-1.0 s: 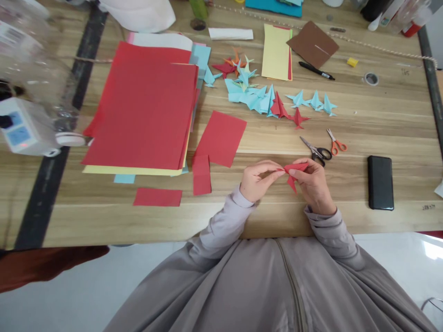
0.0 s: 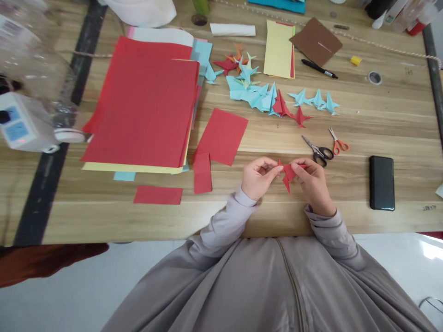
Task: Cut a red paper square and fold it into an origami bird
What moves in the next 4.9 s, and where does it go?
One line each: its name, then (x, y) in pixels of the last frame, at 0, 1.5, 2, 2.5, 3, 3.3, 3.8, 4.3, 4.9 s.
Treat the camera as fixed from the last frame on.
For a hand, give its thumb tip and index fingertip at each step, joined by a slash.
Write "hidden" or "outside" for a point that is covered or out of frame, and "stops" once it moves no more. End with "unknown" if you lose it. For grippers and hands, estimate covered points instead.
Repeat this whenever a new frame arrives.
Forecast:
red origami bird: (289, 172) (291, 173) (292, 180) (290, 183) (288, 189) (288, 187) stops
left hand: (287, 167)/(279, 168) (288, 172)/(281, 165) (289, 177)/(280, 167) (290, 177)/(283, 173) (280, 168)/(277, 178) (287, 176)/(276, 174) (266, 158)/(270, 167) (282, 173)/(273, 173) (287, 177)/(281, 176)
right hand: (291, 165)/(292, 165) (285, 175)/(284, 182) (286, 181)/(284, 186) (283, 184)/(280, 184) (280, 191)/(277, 193) (280, 188)/(280, 193) (279, 188)/(277, 190) (283, 184)/(277, 186) (283, 187)/(279, 188)

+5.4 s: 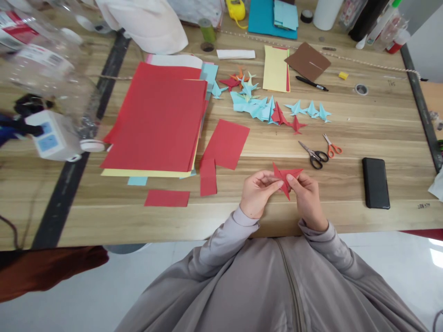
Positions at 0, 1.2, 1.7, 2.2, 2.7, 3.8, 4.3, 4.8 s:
red origami bird: (285, 178) (279, 171) (281, 174) (283, 176) (287, 175) (277, 193) (275, 189) (281, 181)
left hand: (286, 181)/(278, 177) (281, 176)/(272, 176) (283, 179)/(273, 175) (283, 176)/(278, 181) (286, 178)/(282, 180) (289, 184)/(275, 193) (279, 169)/(274, 188) (287, 183)/(281, 175)
right hand: (288, 176)/(285, 183) (279, 183)/(280, 188) (276, 187)/(277, 195) (281, 186)/(280, 193) (285, 183)/(288, 196) (279, 194)/(284, 207) (276, 192)/(284, 205) (285, 181)/(285, 189)

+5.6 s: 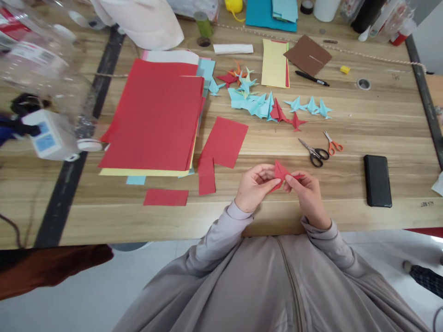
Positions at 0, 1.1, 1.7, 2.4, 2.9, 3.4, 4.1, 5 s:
left hand: (283, 181)/(278, 169) (289, 183)/(284, 178) (289, 182)/(282, 175) (283, 175)/(281, 161) (278, 171)/(278, 168) (280, 171)/(278, 163) (275, 168)/(278, 166) (277, 170)/(280, 168)

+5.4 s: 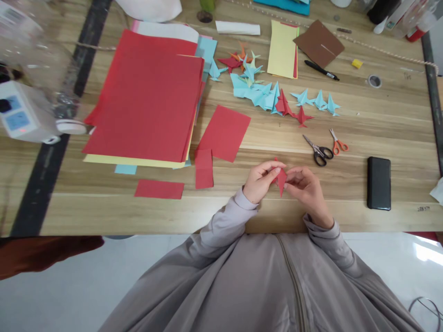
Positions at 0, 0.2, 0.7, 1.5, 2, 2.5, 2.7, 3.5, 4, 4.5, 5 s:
red origami bird: (281, 177) (282, 179) (286, 171) (287, 168) (286, 170) (285, 170) (287, 170) (285, 171) stops
left hand: (284, 169)/(286, 167) (285, 170)/(287, 169) (285, 175)/(286, 163) (285, 172)/(286, 169) (284, 174)/(285, 170) (284, 174)/(286, 170) (284, 175)/(287, 171) (289, 181)/(274, 170) (289, 181)/(274, 172) (288, 180)/(276, 173) (288, 177)/(275, 172)
right hand: (283, 185)/(286, 175) (285, 182)/(285, 178) (291, 179)/(288, 175) (292, 176)/(288, 176) (291, 182)/(284, 178) (289, 180)/(284, 179) (292, 178)/(286, 177) (291, 178)/(293, 173) (290, 179)/(286, 181) stops

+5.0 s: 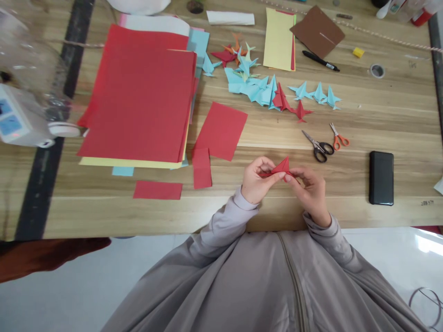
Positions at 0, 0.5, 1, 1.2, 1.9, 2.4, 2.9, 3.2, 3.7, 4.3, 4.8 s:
left hand: (288, 174)/(274, 169) (289, 175)/(276, 170) (290, 176)/(277, 167) (290, 176)/(278, 165) (290, 177)/(280, 165) (293, 177)/(282, 168) (292, 180)/(282, 169) (290, 177)/(281, 165) (288, 174)/(280, 167) (284, 168)/(278, 168) (286, 171)/(285, 167)
right hand: (286, 178)/(286, 175) (287, 177)/(287, 175) (296, 169)/(289, 175) (289, 172)/(288, 174) (288, 169)/(288, 180) (288, 170)/(285, 178) (290, 168)/(288, 179) (292, 167)/(289, 179) (288, 170)/(286, 178) (292, 168)/(288, 182) (294, 168)/(293, 175)

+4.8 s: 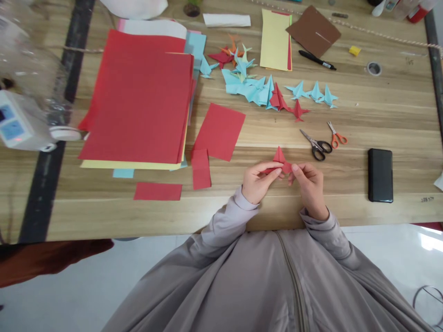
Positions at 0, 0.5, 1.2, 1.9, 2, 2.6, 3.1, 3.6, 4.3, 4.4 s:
right hand: (292, 166)/(291, 174) (285, 173)/(284, 169) (289, 172)/(287, 174) (285, 173)/(285, 172) (283, 173)/(284, 172) (283, 171)/(282, 174) (284, 168)/(283, 177) (279, 176)/(280, 177) (282, 173)/(282, 175) (282, 172)/(282, 174)

